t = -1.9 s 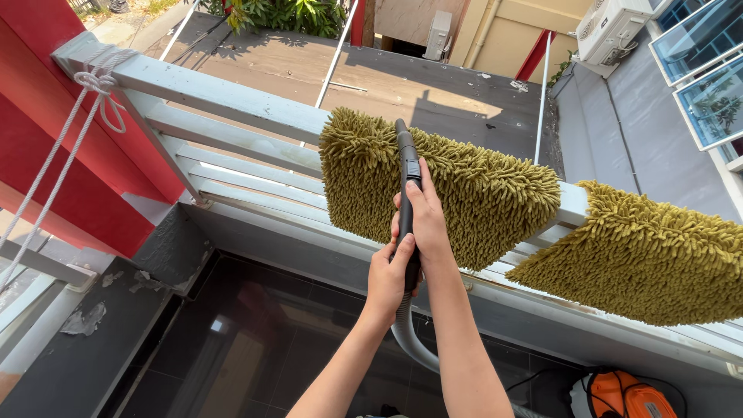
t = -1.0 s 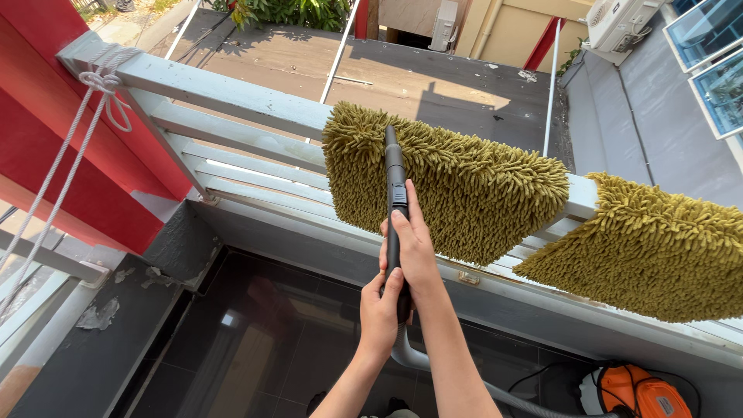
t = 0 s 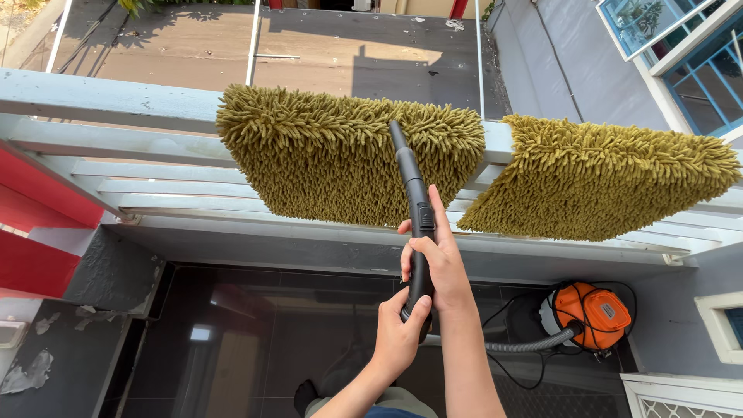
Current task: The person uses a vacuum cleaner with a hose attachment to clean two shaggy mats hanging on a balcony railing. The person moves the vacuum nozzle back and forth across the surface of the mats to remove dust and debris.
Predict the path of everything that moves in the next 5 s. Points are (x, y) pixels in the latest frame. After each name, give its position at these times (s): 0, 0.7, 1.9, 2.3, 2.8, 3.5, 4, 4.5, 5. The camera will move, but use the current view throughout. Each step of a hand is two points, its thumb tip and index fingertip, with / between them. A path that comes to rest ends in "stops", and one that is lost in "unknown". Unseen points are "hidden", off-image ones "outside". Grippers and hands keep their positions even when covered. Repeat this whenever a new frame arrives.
black vacuum nozzle wand with grey hose: (419, 209) (423, 229) (478, 261) (444, 255) (451, 253) (459, 254) (466, 254) (428, 251) (461, 253)
left hand: (427, 297)/(429, 309) (428, 315)/(434, 325) (469, 331)/(466, 347) (445, 325)/(449, 341) (443, 318)/(446, 337) (452, 320)/(453, 337) (459, 321)/(457, 339) (427, 314)/(431, 334) (454, 316)/(455, 334)
right hand: (412, 243)/(433, 186) (412, 254)/(430, 204) (464, 271)/(488, 235) (433, 269)/(452, 228) (437, 262)/(460, 225) (446, 264)/(467, 230) (454, 266)/(474, 233) (417, 262)/(435, 225) (448, 263)/(470, 232)

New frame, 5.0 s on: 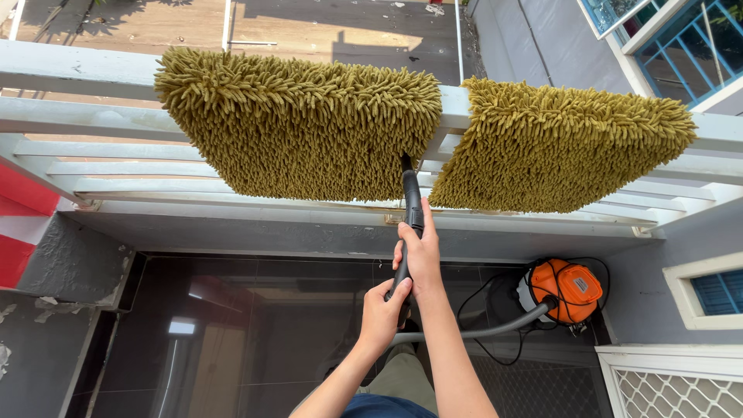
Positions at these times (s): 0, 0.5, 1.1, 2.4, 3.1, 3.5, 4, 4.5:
black vacuum nozzle wand with grey hose: (414, 216) (392, 218) (374, 219) (402, 224) (405, 221) (407, 224) (406, 224) (418, 223)
left hand: (407, 280)/(409, 299) (394, 283)/(396, 303) (373, 279)/(380, 297) (409, 309)/(403, 311) (413, 306)/(406, 309) (414, 306)/(406, 310) (415, 306)/(408, 310) (421, 307)/(414, 309)
right hand: (400, 226)/(424, 196) (381, 231)/(399, 199) (361, 228)/(381, 197) (392, 236)/(391, 245) (409, 230)/(394, 233) (412, 230)/(397, 233) (410, 231)/(395, 235) (423, 230)/(406, 233)

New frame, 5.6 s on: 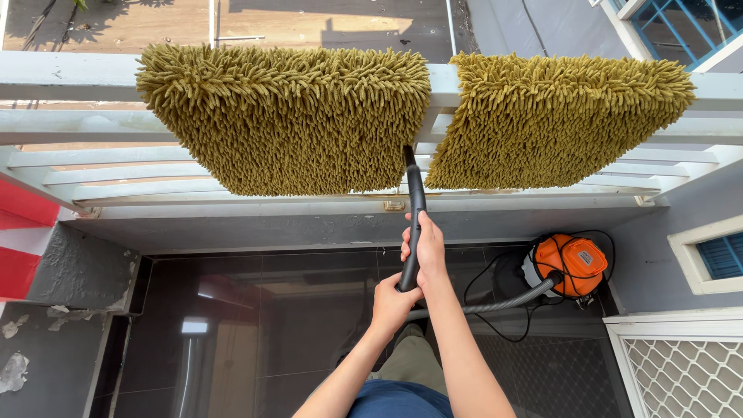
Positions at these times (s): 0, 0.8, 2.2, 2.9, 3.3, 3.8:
black vacuum nozzle wand with grey hose: (417, 209) (414, 202) (384, 217) (374, 215) (407, 214) (376, 218)
left hand: (423, 289)/(416, 292) (422, 287)/(413, 289) (397, 277)/(390, 284) (391, 273)/(388, 279) (413, 278)/(409, 280) (391, 280)/(387, 285)
right hand: (423, 213)/(407, 216) (421, 209)/(403, 212) (387, 216)/(377, 225) (375, 213)/(367, 223) (410, 214)/(398, 222) (378, 215)/(368, 224)

